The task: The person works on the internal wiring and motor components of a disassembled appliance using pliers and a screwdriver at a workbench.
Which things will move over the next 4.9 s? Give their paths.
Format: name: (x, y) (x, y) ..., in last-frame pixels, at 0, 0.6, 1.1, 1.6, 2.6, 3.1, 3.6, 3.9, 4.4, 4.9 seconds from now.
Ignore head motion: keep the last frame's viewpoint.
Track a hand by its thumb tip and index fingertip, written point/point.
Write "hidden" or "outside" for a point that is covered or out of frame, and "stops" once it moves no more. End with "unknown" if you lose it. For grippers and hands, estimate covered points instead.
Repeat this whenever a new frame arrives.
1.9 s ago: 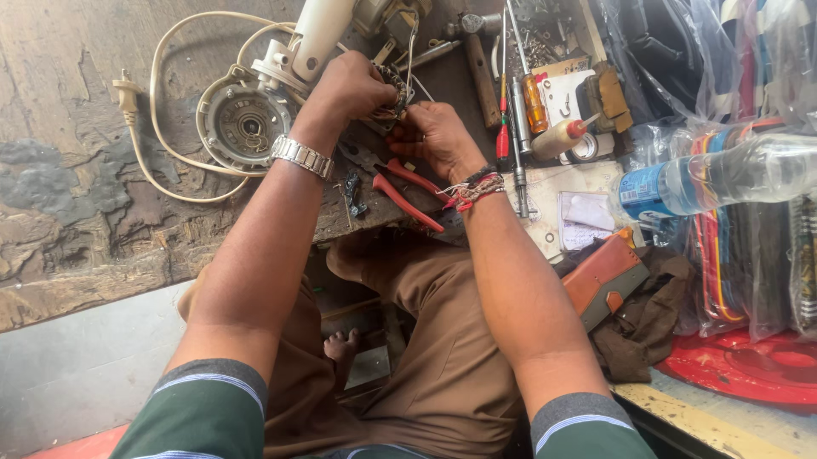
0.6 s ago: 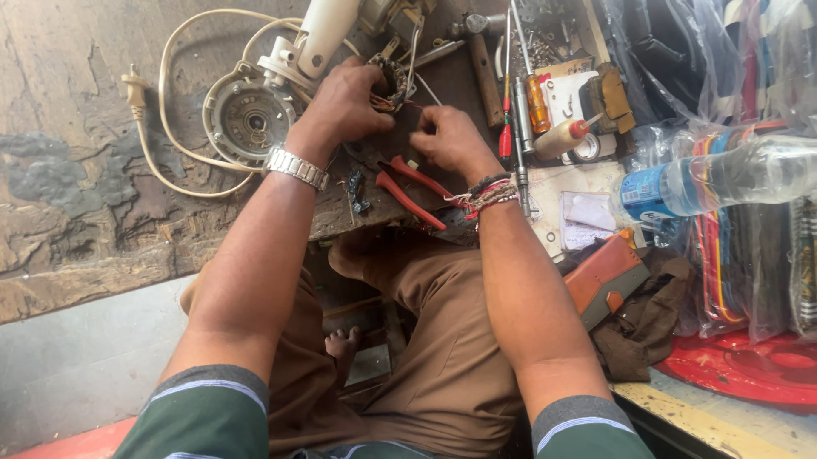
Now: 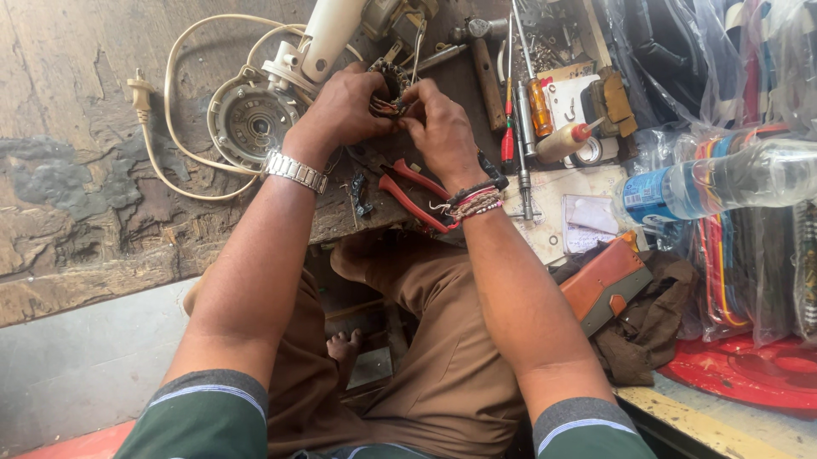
fan motor stator with copper windings and wires: (389, 92) (392, 92) (390, 92) (391, 89) (393, 91) (383, 82) (412, 98) (407, 105) (408, 100) (408, 96)
left hand: (391, 127)/(381, 95) (387, 121)/(381, 92) (390, 124)/(379, 94) (390, 127)/(383, 91) (390, 113)/(385, 97) (397, 104)/(375, 81) (407, 92)/(398, 92) (384, 85)/(383, 76) (389, 102)/(385, 100) (383, 102)/(380, 96)
right hand: (406, 120)/(411, 102) (405, 118)/(412, 117) (409, 107)/(415, 101) (413, 87)/(418, 86) (412, 109)/(419, 106) (460, 65)/(445, 64) (400, 138)/(435, 64) (392, 133)/(424, 62) (390, 132)/(426, 57) (388, 128)/(430, 53)

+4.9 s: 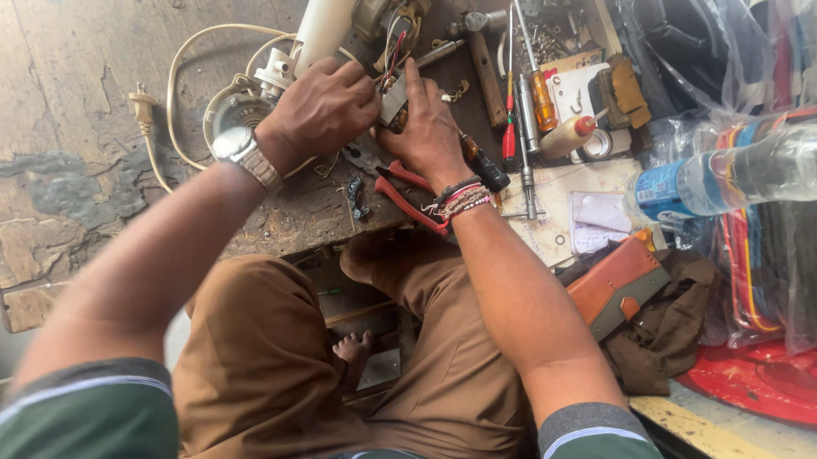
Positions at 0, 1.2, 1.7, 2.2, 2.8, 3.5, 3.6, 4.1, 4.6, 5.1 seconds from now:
left hand: (367, 109)/(364, 103) (374, 92)/(370, 80) (363, 79)/(357, 86) (372, 70)/(365, 71) (381, 91)/(370, 95) (345, 71)/(343, 77) (354, 69)/(350, 68) (374, 79)/(366, 83) (395, 110)/(391, 103) (385, 83)/(378, 86)
right hand: (378, 134)/(417, 56) (378, 135)/(406, 63) (382, 135)/(405, 68) (362, 133)/(399, 72) (367, 136)/(405, 78) (372, 143)/(408, 85) stops

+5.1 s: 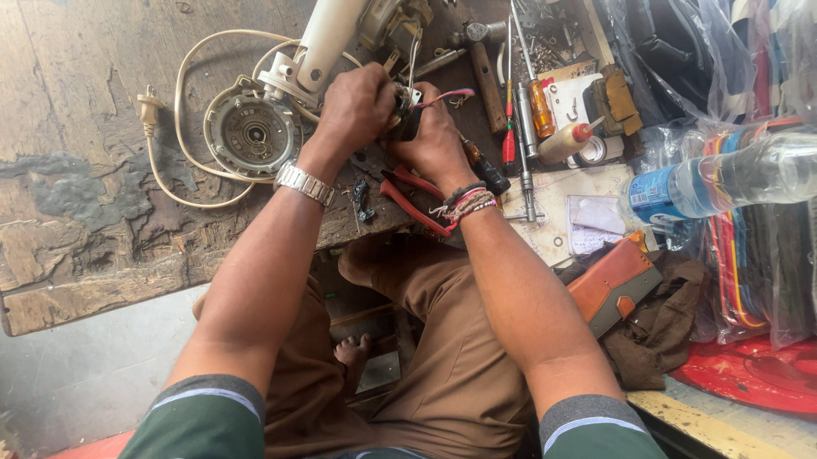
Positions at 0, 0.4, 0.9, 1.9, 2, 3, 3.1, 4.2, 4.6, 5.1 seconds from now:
left hand: (390, 85)/(382, 88) (362, 56)/(364, 56) (378, 93)/(376, 84) (381, 94)/(381, 85) (381, 96)/(383, 85) (380, 98)/(378, 93) (380, 95)/(377, 93) (381, 102)/(373, 98) (386, 99)/(374, 96) (389, 91)/(377, 100)
right hand: (383, 141)/(417, 84) (382, 140)/(416, 85) (383, 141)/(417, 87) (388, 127)/(420, 66) (391, 129)/(420, 68) (398, 134)/(423, 72) (397, 135)/(423, 72) (391, 135)/(419, 73) (388, 131)/(422, 70) (383, 128)/(424, 70)

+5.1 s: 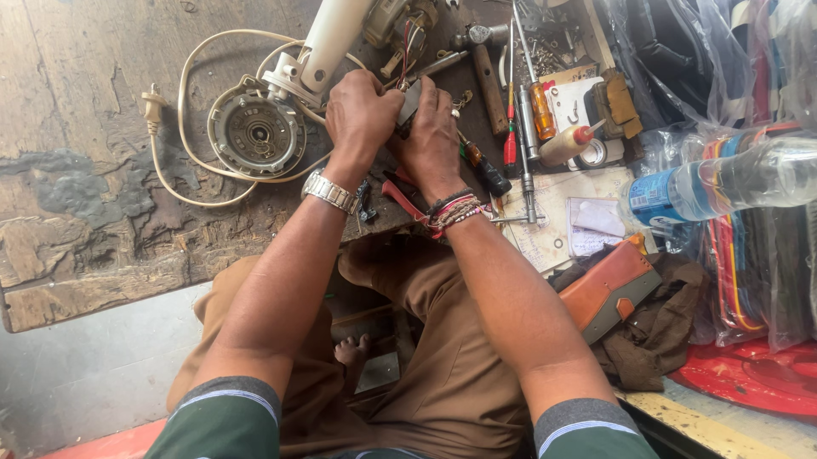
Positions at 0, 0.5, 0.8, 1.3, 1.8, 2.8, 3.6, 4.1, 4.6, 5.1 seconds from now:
left hand: (394, 95)/(382, 103) (372, 100)/(368, 99) (390, 97)/(380, 95) (397, 90)/(382, 100) (376, 93)/(386, 97) (374, 116)/(376, 112) (386, 99)/(389, 90) (384, 110)/(386, 102) (387, 120)/(375, 113) (394, 108)/(384, 98)

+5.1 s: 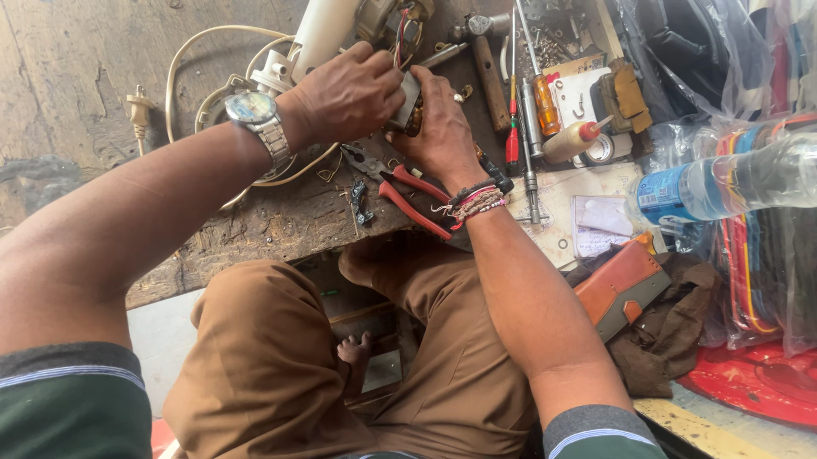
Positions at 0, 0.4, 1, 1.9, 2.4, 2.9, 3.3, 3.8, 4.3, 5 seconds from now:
green-handled folding blade: (458, 140) (458, 140) (458, 140) (449, 149) (370, 164) (357, 159) (357, 160) (357, 159) (362, 152) (388, 156)
left hand: (391, 105)/(381, 94) (366, 68)/(362, 66) (367, 86)/(363, 85) (368, 106)/(368, 92) (370, 103)/(372, 98) (373, 109)/(371, 104) stops
right hand: (389, 139)/(417, 66) (395, 144)/(414, 70) (466, 110)/(471, 105) (446, 108)/(452, 103) (392, 151)/(381, 151) (379, 139)/(370, 145) (378, 139)/(368, 145) (379, 136)/(370, 142) (384, 130)/(372, 135) (396, 123)/(382, 135)

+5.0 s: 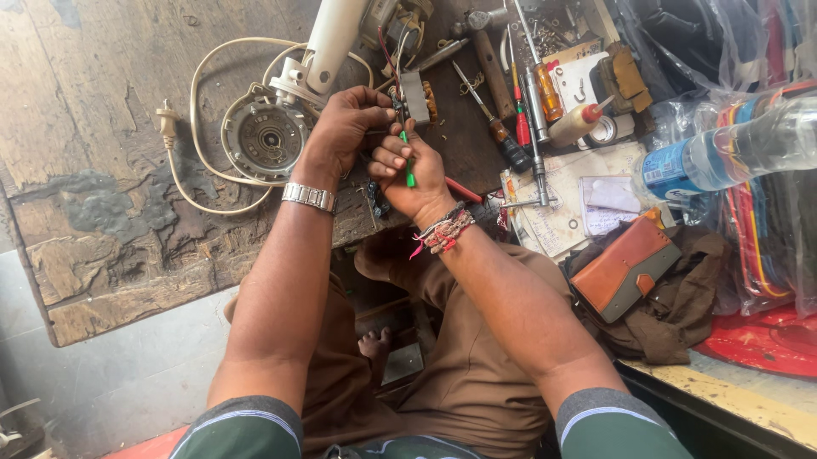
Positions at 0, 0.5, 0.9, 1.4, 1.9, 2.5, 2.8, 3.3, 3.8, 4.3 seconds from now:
green-handled folding blade: (406, 150) (436, 118) (465, 114) hidden hidden hidden hidden hidden hidden hidden
left hand: (390, 107)/(387, 101) (391, 109)/(388, 101) (394, 113)/(385, 109) (396, 109)/(394, 111) (382, 108)/(380, 103) (392, 105)/(389, 104) (388, 91)/(384, 91) (381, 87)/(380, 96) (387, 92)/(382, 87) (394, 84)/(382, 76)
right hand: (413, 118)/(401, 130) (460, 76)/(437, 91) (481, 58)/(463, 79) (419, 109)/(434, 93) (409, 129)/(428, 98) (410, 129)/(432, 97) (406, 128)/(430, 96) (404, 128)/(430, 99) (429, 104)/(432, 100) (423, 90)/(424, 86)

